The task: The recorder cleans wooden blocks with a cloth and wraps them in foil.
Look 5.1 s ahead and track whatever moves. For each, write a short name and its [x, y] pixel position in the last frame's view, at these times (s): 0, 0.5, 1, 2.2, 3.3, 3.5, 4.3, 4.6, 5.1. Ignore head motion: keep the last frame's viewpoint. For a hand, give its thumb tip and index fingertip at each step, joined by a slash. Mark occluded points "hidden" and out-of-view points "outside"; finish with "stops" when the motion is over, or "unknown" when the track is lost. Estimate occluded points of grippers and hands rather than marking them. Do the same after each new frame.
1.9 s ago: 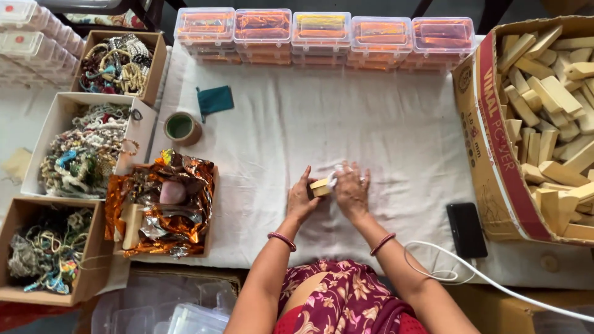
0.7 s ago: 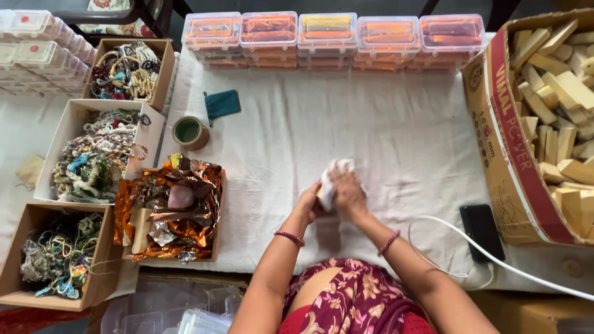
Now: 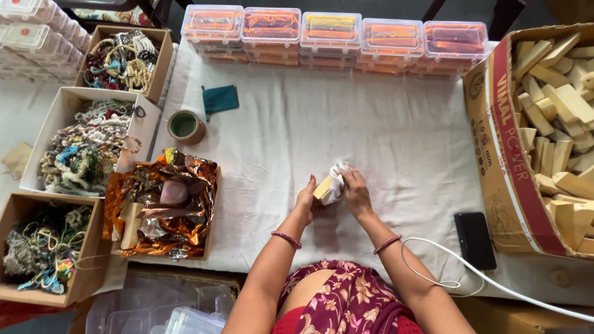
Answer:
bunch of pale wooden blocks: [324, 187] [334, 175] [319, 195] [318, 180] [332, 171] [329, 176] [326, 182] [331, 177] [311, 190]
white cleaning cloth: [338, 180] [341, 169] [335, 174] [338, 176] [375, 177] [375, 177] [385, 172] [318, 179] [326, 167]
left hand: [312, 175]/[328, 184] [320, 176]/[329, 181] [313, 183]/[323, 189] [319, 179]/[323, 171] [337, 183]/[325, 169] [327, 183]/[322, 171] [324, 196]/[316, 177] [313, 198]/[312, 182] [318, 202]/[311, 185]
right hand: [344, 180]/[339, 169] [341, 175]/[338, 167] [328, 190]/[322, 177] [340, 180]/[338, 166] [348, 182]/[357, 167] [331, 186]/[338, 172] [360, 183]/[370, 169] [324, 192]/[318, 177] [317, 187]/[319, 171]

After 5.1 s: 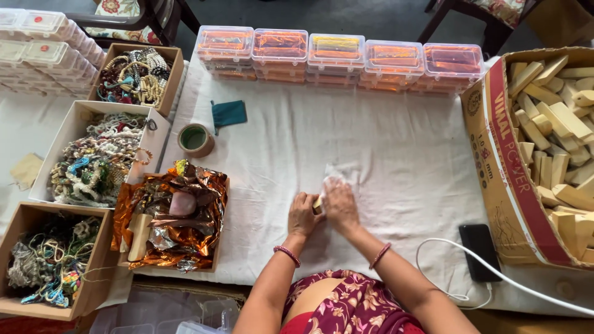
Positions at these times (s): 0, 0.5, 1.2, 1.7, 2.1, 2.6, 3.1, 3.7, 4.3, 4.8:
bunch of pale wooden blocks: [317, 202] [325, 201] [338, 199] [322, 209] [322, 209] [322, 209] [322, 209] [322, 209] [324, 210] [336, 201]
white cleaning cloth: [332, 179] [332, 184] [397, 176] [390, 179] stops
silver and copper foil sheet: hidden hidden hidden hidden hidden [204, 194] [241, 185] [296, 181] [299, 192] [311, 199]
left hand: [323, 215]/[316, 197] [325, 207]/[322, 187] [342, 211]/[337, 191] [306, 206]/[301, 196] [194, 203]/[181, 193] [195, 214]/[179, 196] [190, 212]/[183, 197] [299, 200]/[296, 183] [305, 204]/[299, 195] [318, 195]/[316, 190]
right hand: [323, 200]/[324, 183] [329, 199]/[327, 184] [370, 183]/[382, 167] [338, 211]/[328, 195] [257, 209]/[251, 190] [215, 207]/[211, 190] [275, 179]/[264, 170] [323, 201]/[334, 171] [330, 224]/[331, 203] [345, 216]/[340, 200]

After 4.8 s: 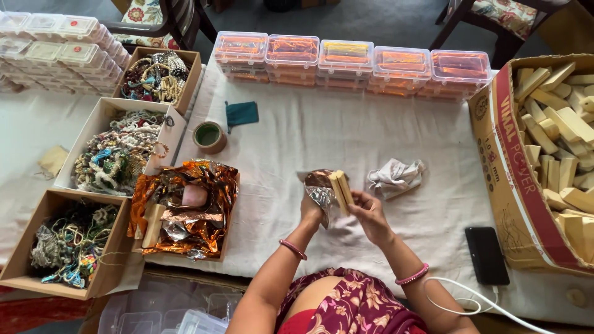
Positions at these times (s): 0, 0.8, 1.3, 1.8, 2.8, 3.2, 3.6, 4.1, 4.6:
bunch of pale wooden blocks: [342, 192] [350, 202] [355, 197] [345, 176] [322, 188] [327, 194] [334, 193] hidden hidden
silver and copper foil sheet: [318, 193] [330, 178] [338, 191] [324, 182] [328, 179] [330, 179] [329, 173] stops
left hand: [325, 188]/[323, 184] [322, 192]/[321, 175] [335, 196]/[331, 177] [326, 202]/[311, 177] [332, 213]/[322, 196] [319, 208]/[313, 189] [325, 200]/[329, 188] [327, 198]/[328, 186] [317, 195]/[321, 187]
right hand: [351, 207]/[346, 192] [359, 212]/[352, 201] [365, 207]/[355, 194] [350, 190]/[348, 173] [327, 199]/[328, 186] [336, 204]/[333, 189] [340, 210]/[340, 202] [339, 190]/[339, 184] [354, 185]/[356, 182]

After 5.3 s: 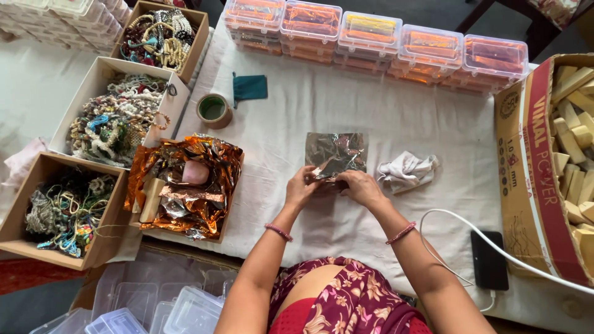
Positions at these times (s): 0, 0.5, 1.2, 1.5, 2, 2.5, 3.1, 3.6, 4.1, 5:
silver and copper foil sheet: [336, 161] [335, 160] [339, 164] [339, 160] [337, 161] [336, 161] [337, 161] [336, 161] [335, 163] [340, 177]
left hand: [320, 181]/[316, 169] [331, 198]/[333, 177] [328, 200]/[331, 180] [328, 204]/[326, 170] [332, 188]/[325, 175] [327, 176]/[325, 174] [327, 171]/[324, 168] [325, 188]/[330, 169] [325, 180]/[328, 168] [324, 173]/[329, 169]
right hand: [344, 193]/[338, 179] [344, 195]/[337, 180] [338, 198]/[335, 183] [337, 188]/[333, 177] [335, 185]/[333, 179] [338, 179]/[336, 175] [334, 183]/[337, 174] [336, 180]/[336, 168] [338, 183]/[333, 173] [339, 182]/[340, 157]

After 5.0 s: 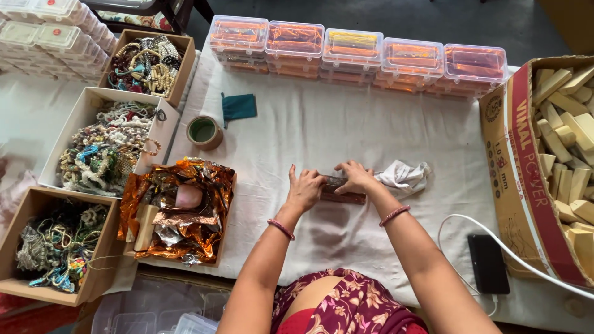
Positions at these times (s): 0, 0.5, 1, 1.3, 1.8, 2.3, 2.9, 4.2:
silver and copper foil sheet: [338, 188] [337, 191] [330, 192] [327, 191] [332, 196] [339, 195] [323, 195] [320, 195]
left hand: [321, 185]/[326, 181] [326, 187]/[326, 174] [324, 186]/[324, 185] [317, 186]/[319, 183] [326, 194]/[328, 187] [323, 190]/[329, 188] [299, 207]/[293, 192] unknown
right hand: [337, 194]/[336, 168] [340, 193]/[343, 185] [334, 200]/[338, 193] [336, 199]/[331, 181] [341, 195]/[334, 188] [344, 203]/[349, 190] [340, 195]/[332, 187] [332, 199]/[329, 188]

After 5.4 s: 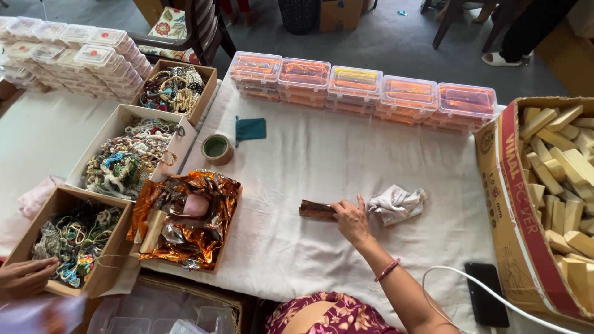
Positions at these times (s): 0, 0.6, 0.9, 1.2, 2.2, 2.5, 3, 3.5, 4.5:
silver and copper foil sheet: [323, 212] [381, 175] [349, 177] [319, 189] [320, 199] [319, 197] [325, 194] [320, 186] [348, 123]
clear plastic hinged box: [39, 315] [320, 171] [327, 191] [319, 196] [319, 196] [319, 196] [324, 196] [324, 198] [348, 129]
left hand: [159, 256]/[6, 187] [337, 201]/[291, 165] [332, 221]/[322, 204] [330, 238]/[327, 237] [312, 202]/[316, 199] [312, 200]/[316, 196] [311, 204]/[316, 199] [318, 246]/[320, 235] [317, 251]/[313, 248]
right hand: [335, 214]/[332, 205] [388, 184]/[392, 172] [358, 187]/[360, 174] [334, 195]/[331, 184] [334, 199]/[327, 190] [333, 202]/[330, 192] [357, 158]/[352, 157] [325, 226]/[323, 212] [374, 170]/[380, 148]

